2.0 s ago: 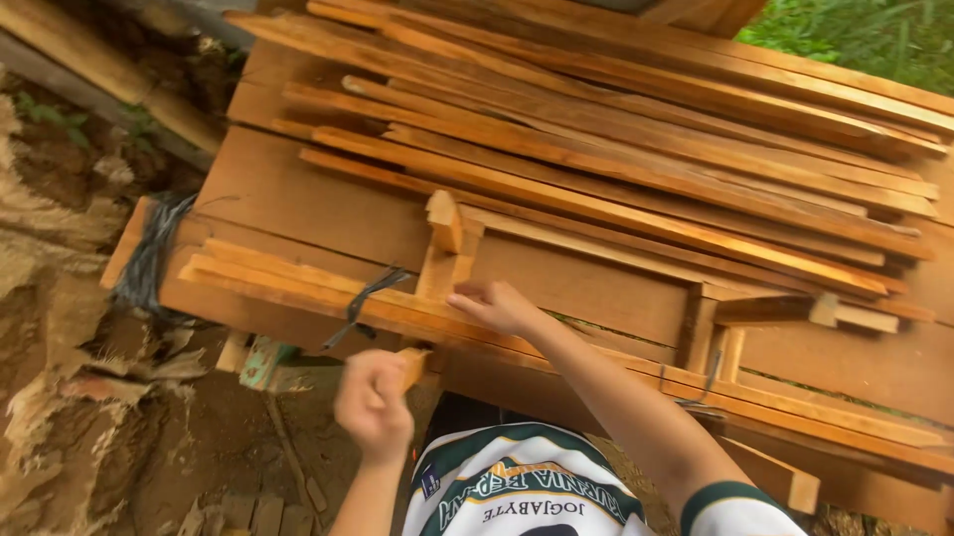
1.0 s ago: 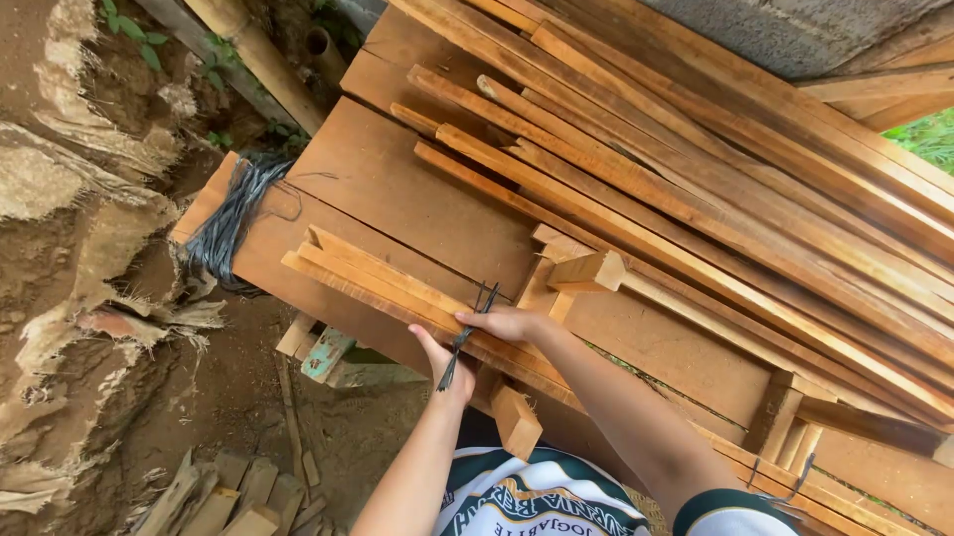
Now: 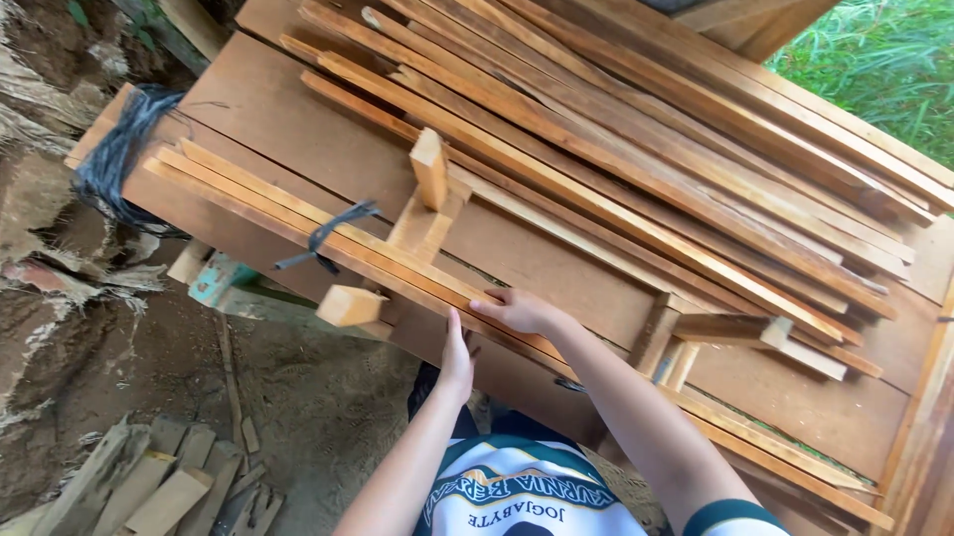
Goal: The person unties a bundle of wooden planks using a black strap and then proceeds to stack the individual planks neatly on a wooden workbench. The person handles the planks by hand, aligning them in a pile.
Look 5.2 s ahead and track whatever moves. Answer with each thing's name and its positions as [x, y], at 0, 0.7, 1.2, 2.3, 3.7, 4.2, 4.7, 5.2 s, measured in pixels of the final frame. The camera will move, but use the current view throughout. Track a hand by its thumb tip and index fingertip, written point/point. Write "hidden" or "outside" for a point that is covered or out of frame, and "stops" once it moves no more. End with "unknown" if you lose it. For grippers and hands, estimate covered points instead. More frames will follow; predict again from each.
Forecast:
bundle of wooden slats tied with black straps: [525, 337] [528, 341] [524, 352] [518, 364] [557, 354] [572, 360] [569, 357] [541, 357]
left hand: [453, 298]/[453, 311] [463, 311]/[470, 309] [460, 314]/[467, 317] [469, 334]/[461, 339] [600, 373]/[595, 372] [620, 375]/[620, 365] [624, 381]/[620, 378] [563, 411]/[554, 428]
right hand: [471, 306]/[482, 300] [480, 306]/[484, 305] [472, 320]/[488, 306] [532, 403]/[559, 363] [618, 378]/[611, 378] [624, 378]/[614, 384] [619, 377]/[615, 366] [601, 377]/[605, 373]

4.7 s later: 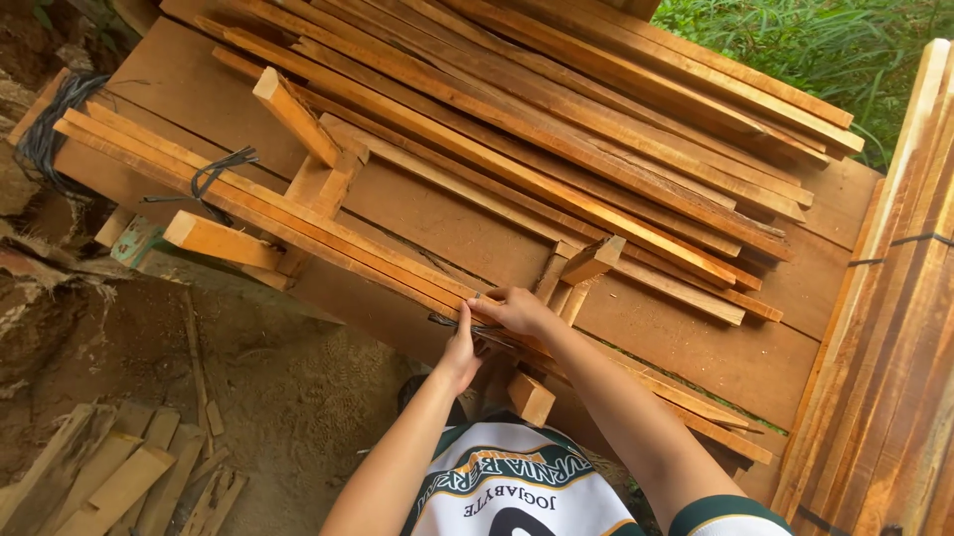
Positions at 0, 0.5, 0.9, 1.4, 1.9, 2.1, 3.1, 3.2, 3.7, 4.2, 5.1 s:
bundle of wooden slats tied with black straps: [420, 286] [389, 284] [388, 290] [369, 291] [374, 292] [374, 291] [373, 280] [370, 284] [368, 291] stops
left hand: [460, 301]/[480, 309] [404, 333]/[399, 351] [361, 288]/[362, 260] [352, 279]/[361, 263] [355, 283]/[361, 268] [355, 286]/[364, 267] [337, 296]/[360, 238] [331, 302]/[356, 240] [326, 309]/[348, 245] [327, 308]/[352, 247] [347, 305]/[353, 246]
right hand: [470, 303]/[484, 301] [433, 296]/[464, 304] [382, 296]/[429, 295] [374, 297]/[421, 296] [368, 301]/[421, 295] [368, 300]/[420, 292] [375, 322]/[425, 271] [376, 327]/[421, 273] [378, 342]/[414, 274] [386, 341]/[415, 278] [386, 325]/[412, 302]

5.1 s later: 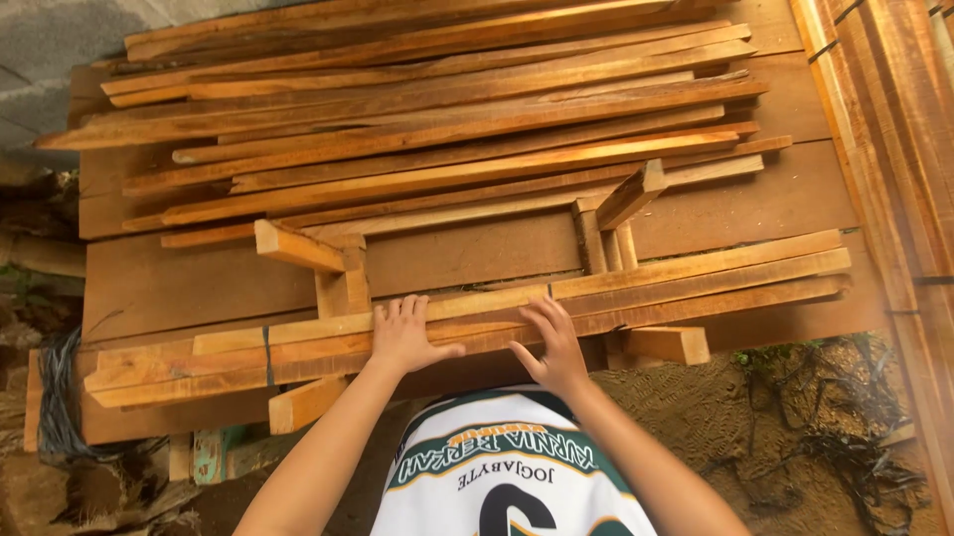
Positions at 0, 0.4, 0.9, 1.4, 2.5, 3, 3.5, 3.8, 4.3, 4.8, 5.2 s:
bundle of wooden slats tied with black straps: [477, 323] [493, 317] [487, 311] [492, 317] [470, 325] [466, 319] [428, 324] [444, 326] [455, 321] [450, 326] [456, 334]
left hand: [463, 349]/[426, 300] [601, 289]/[574, 267] [601, 279]/[578, 270] [602, 315]/[579, 271] [470, 363]/[454, 296] [398, 348]/[415, 369] [345, 321]/[371, 347] [354, 326]/[378, 348] [360, 326]/[381, 350] [380, 341]/[398, 344] [453, 384]/[450, 359]
right hand: [509, 342]/[518, 309] [625, 293]/[607, 322] [637, 264]/[607, 299] [633, 270]/[598, 305] [496, 366]/[485, 291] [402, 320]/[419, 298] [364, 322]/[385, 305] [369, 324]/[388, 307] [454, 312]/[488, 299] [465, 339]/[489, 298] [474, 360]/[487, 309]

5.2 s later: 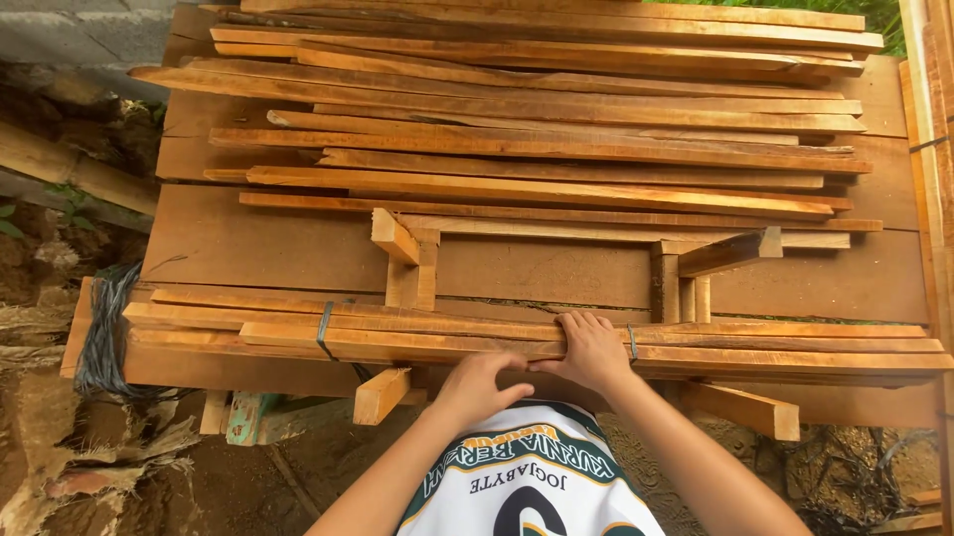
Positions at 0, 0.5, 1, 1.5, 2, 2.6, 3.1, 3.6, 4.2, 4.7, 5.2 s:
bundle of wooden slats tied with black straps: [529, 342] [524, 343] [539, 349] [566, 351] [567, 348] [570, 354] [548, 352] [551, 353] [523, 354] [512, 330] [505, 323]
left hand: [526, 393]/[524, 367] [482, 365]/[487, 325] [507, 377]/[500, 329] [629, 328]/[592, 312] [689, 332]/[645, 335] [613, 361]/[609, 337] [508, 373]/[503, 330] [507, 375]/[503, 326] [462, 370]/[479, 398] [473, 315]/[476, 333] [476, 314]/[474, 327]
right hand: [539, 370]/[558, 322] [570, 377]/[576, 330] [568, 376]/[580, 330] [656, 381]/[657, 389] [737, 322]/[670, 353] [634, 382]/[625, 376] [590, 383]/[592, 340] [578, 347]/[591, 339] [555, 327]/[575, 338] [552, 311]/[581, 322] [569, 282]/[587, 283]

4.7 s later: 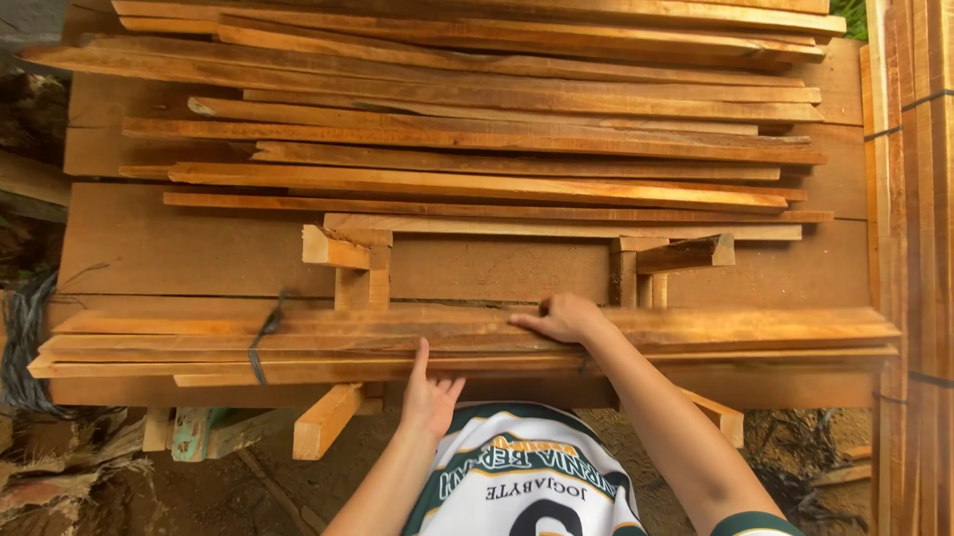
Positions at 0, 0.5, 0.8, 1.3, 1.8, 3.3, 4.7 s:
bundle of wooden slats tied with black straps: [470, 342] [465, 331] [472, 333] [489, 345] [493, 349] outside outside
left hand: [425, 334]/[434, 346] [431, 328]/[433, 336] [428, 332]/[432, 339] [397, 342]/[406, 348] [398, 347]/[411, 355] [790, 395]/[793, 372] outside/[953, 214]
right hand: [510, 321]/[542, 325] [527, 288]/[547, 285] [524, 297]/[554, 315] [531, 307]/[559, 327] [533, 311]/[559, 330] outside outside

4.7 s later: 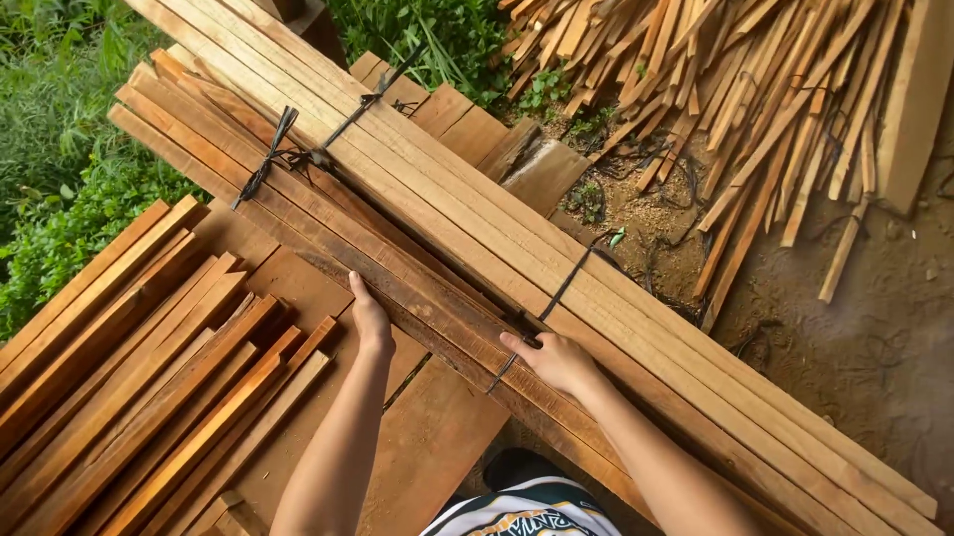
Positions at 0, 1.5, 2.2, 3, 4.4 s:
bundle of wooden slats tied with black straps: [455, 325] [470, 334] [485, 344] [328, 376] [328, 376]
left hand: [352, 264]/[372, 279] [444, 356]/[475, 369] [443, 355]/[507, 361] [363, 476]/[337, 456] outside
right hand: [498, 338]/[533, 352] [507, 408]/[532, 331] [512, 404]/[535, 332] [424, 443]/[420, 418] outside

